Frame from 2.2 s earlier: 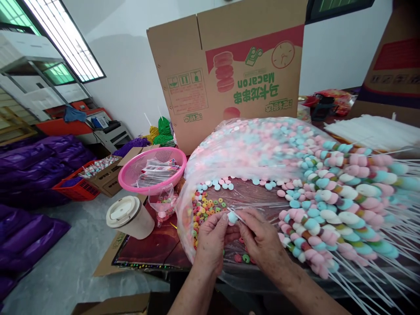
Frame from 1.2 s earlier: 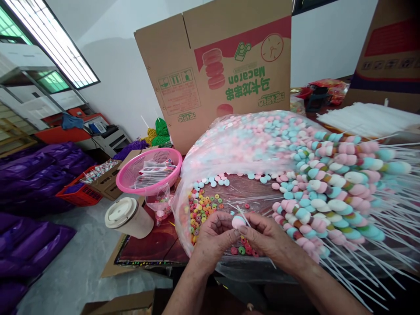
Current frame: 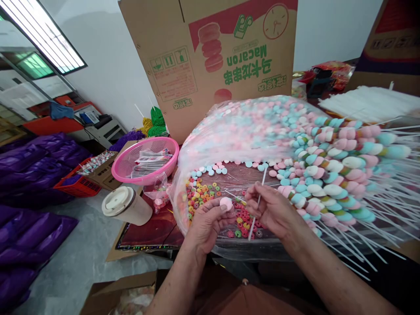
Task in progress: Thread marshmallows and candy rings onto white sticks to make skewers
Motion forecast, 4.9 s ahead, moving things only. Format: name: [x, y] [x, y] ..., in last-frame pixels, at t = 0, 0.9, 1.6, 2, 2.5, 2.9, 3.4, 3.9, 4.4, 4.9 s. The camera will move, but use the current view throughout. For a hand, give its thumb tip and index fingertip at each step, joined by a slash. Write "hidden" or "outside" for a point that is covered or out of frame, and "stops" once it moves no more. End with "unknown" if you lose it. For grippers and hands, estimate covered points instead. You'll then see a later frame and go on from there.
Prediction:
white skewer stick: [258, 203] [245, 204] [238, 214] [236, 216] [237, 216] [244, 214] [241, 211] [241, 210] [238, 209] [236, 211]
pink and blue marshmallow pair: [226, 204] [224, 206] [219, 204] [223, 207] [223, 209] [240, 211] [236, 208] [237, 207] [233, 205] [231, 207]
orange candy ring: hidden hidden hidden hidden hidden hidden [221, 197] [232, 203] [229, 203] [227, 203]
left hand: [229, 207]/[228, 202] [227, 209]/[224, 204] [224, 205]/[220, 200] [224, 212]/[223, 204] [229, 217]/[233, 212] [217, 194]/[219, 195] [222, 198]/[219, 199] [220, 202]/[224, 198] [213, 192]/[213, 194] [224, 195]/[226, 197]
right hand: [250, 184]/[249, 192] [256, 198]/[244, 191] [263, 228]/[238, 210] [256, 230]/[238, 216] [248, 225]/[239, 225] [250, 213]/[246, 222] [251, 219]/[239, 215] [248, 214]/[239, 214] [246, 213]/[238, 217] [243, 215]/[236, 220]

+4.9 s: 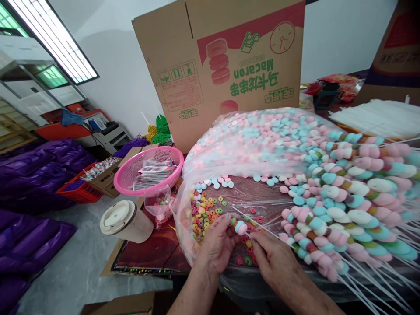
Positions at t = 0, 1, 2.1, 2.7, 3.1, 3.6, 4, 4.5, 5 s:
white skewer stick: [247, 234] [256, 212] [254, 233] [265, 255] [265, 252] [265, 254] [266, 257] [258, 255] [249, 248]
pink and blue marshmallow pair: [241, 228] [256, 209] [252, 229] [260, 251] [260, 248] [260, 250] [261, 252] [254, 249] [243, 241]
blue marshmallow pair: hidden [237, 211] [246, 240] [230, 229] [233, 229] [234, 231] [239, 234] [241, 236] [234, 230]
orange candy ring: [236, 224] [253, 204] hidden [252, 246] [252, 243] [252, 245] hidden hidden hidden
green candy ring: [233, 221] [252, 201] [243, 220] [249, 243] [249, 240] [247, 242] [250, 243] [247, 243] hidden
left hand: [234, 215]/[236, 217] [239, 214]/[241, 208] [251, 245]/[249, 225] [235, 230]/[228, 220] [239, 233]/[232, 224] [241, 234]/[235, 224] [240, 242]/[238, 227] [242, 245]/[242, 232] [231, 221]/[235, 219]
right hand: [255, 240]/[247, 244] [251, 224]/[248, 222] [250, 240]/[248, 245] [276, 266]/[265, 271] [275, 263]/[265, 267] [278, 266]/[267, 269] [284, 274]/[268, 267] [273, 265]/[260, 263] [257, 258]/[250, 266]

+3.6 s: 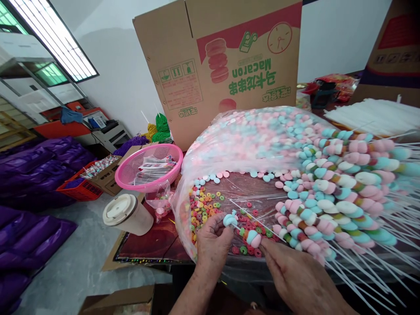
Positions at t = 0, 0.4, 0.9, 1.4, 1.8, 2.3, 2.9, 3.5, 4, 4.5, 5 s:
white skewer stick: [259, 242] [260, 246] [252, 244] [243, 237] [243, 240] [255, 232] [252, 227] [257, 222] [254, 225] [249, 226] [253, 219]
pink and blue marshmallow pair: [254, 239] [255, 241] [248, 239] [238, 231] [240, 236] [254, 230] [249, 226] [255, 220] [252, 223] [247, 223] [251, 217]
blue marshmallow pair: [230, 221] [235, 224] [237, 227] [229, 221] [234, 226] [244, 220] [238, 217] [245, 210] [242, 213] [238, 213] [244, 207]
green candy ring: hidden hidden hidden hidden hidden hidden [228, 207] [239, 204] [238, 209] [239, 205] [240, 202]
left hand: [236, 224]/[231, 215] [235, 232]/[234, 219] [237, 235]/[238, 224] [227, 212]/[231, 211] [233, 220]/[236, 224] [222, 196]/[223, 192] [227, 213]/[230, 211] [222, 197]/[225, 199] [232, 209]/[235, 209] [236, 200]/[239, 201] [233, 188]/[236, 188]
right hand: [270, 253]/[260, 256] [275, 260]/[261, 255] [266, 252]/[254, 251] [251, 246]/[244, 254] [246, 245]/[234, 244] [258, 236]/[256, 250] [263, 238]/[253, 239] [261, 231]/[257, 240] [260, 234]/[253, 240] [252, 233]/[247, 243] [253, 225]/[247, 230]

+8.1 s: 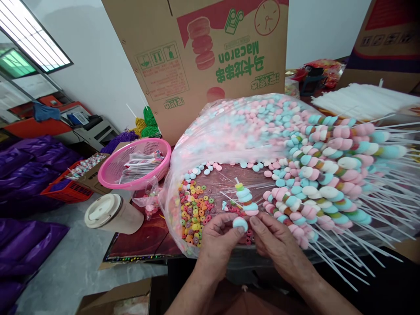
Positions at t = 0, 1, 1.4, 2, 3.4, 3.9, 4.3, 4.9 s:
white skewer stick: [252, 211] [254, 238] [252, 239] [239, 236] hidden hidden hidden hidden
pink and blue marshmallow pair: [251, 208] [254, 237] [250, 238] [238, 235] hidden hidden hidden hidden
blue marshmallow pair: [244, 195] [240, 228] [237, 227] [228, 226] hidden hidden hidden hidden
pastel marshmallow pair: [240, 225] [221, 215] [224, 217] [218, 218] hidden hidden hidden hidden
white skewer stick: hidden hidden hidden hidden hidden hidden [224, 175] [240, 212]
pink and blue marshmallow pair: hidden hidden hidden hidden hidden hidden [211, 183] [216, 209]
green candy ring: [240, 189] [233, 223] [231, 222] hidden hidden hidden hidden hidden
yellow candy ring: [239, 186] [230, 221] hidden hidden hidden hidden hidden hidden
left hand: [245, 227]/[238, 217] [225, 219]/[221, 208] [222, 224]/[225, 212] [216, 203]/[222, 210] [201, 181]/[204, 180] [207, 182]/[210, 179] [213, 181]/[215, 179] [223, 210]/[221, 200]
right hand: [253, 220]/[250, 231] [268, 250]/[260, 255] [267, 253]/[255, 254] [248, 248]/[239, 253] [239, 207]/[231, 206] [208, 168]/[212, 165] [209, 182]/[210, 186] [223, 205]/[216, 202]

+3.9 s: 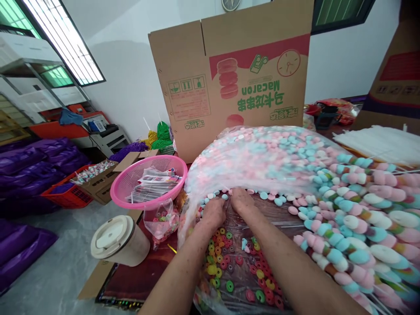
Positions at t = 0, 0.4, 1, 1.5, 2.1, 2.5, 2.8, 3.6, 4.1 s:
white skewer stick: hidden [252, 209] [278, 264] [262, 271] [258, 273] [259, 275] [270, 277] [267, 294] [267, 284]
pink and blue marshmallow pair: hidden [235, 215] [247, 254] [238, 259] [236, 259] [244, 259] [251, 263] [263, 290] [262, 278]
red candy ring: hidden hidden hidden hidden hidden hidden hidden [224, 261] [253, 270]
left hand: [224, 210]/[228, 208] [237, 213]/[238, 211] [258, 257]/[252, 242] [248, 265]/[236, 244] [243, 268]/[236, 249] [250, 269]/[247, 253] [258, 276]/[259, 259] [228, 269]/[227, 260] [234, 269]/[233, 259]
right hand: [227, 195]/[230, 191] [236, 215]/[234, 219] [258, 252]/[243, 241] [262, 273]/[249, 246] [279, 292]/[255, 269] [274, 288]/[258, 269] [286, 294]/[272, 288] [280, 301]/outside [275, 295]/[269, 304]

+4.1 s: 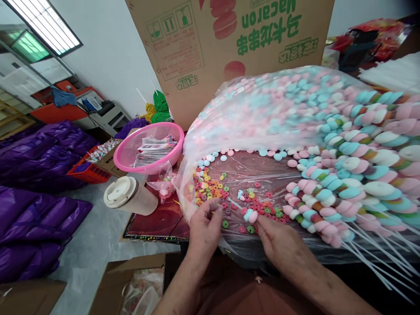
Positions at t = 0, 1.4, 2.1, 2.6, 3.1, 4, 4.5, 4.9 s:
white skewer stick: [255, 220] [264, 225] [261, 215] [264, 212] [265, 205] [263, 203] [262, 201] [248, 197]
pink and blue marshmallow pair: [251, 216] [260, 222] [257, 211] [261, 209] [262, 202] [259, 200] [258, 199] [244, 192]
pastel marshmallow pair: hidden hidden hidden hidden hidden hidden [221, 171] [237, 209]
red candy ring: [243, 211] [253, 217] [252, 207] [256, 204] [256, 197] [254, 195] [252, 193] [238, 186]
left hand: [226, 210]/[226, 204] [230, 209]/[231, 209] [224, 220]/[225, 221] [239, 210]/[243, 210] [248, 209]/[258, 202] [229, 157]/[231, 156] [226, 168]/[227, 169] [234, 200]/[234, 194]
right hand: [260, 226]/[255, 232] [270, 229]/[268, 239] [265, 217]/[264, 228] [266, 215]/[267, 227] [266, 209]/[263, 220] unknown

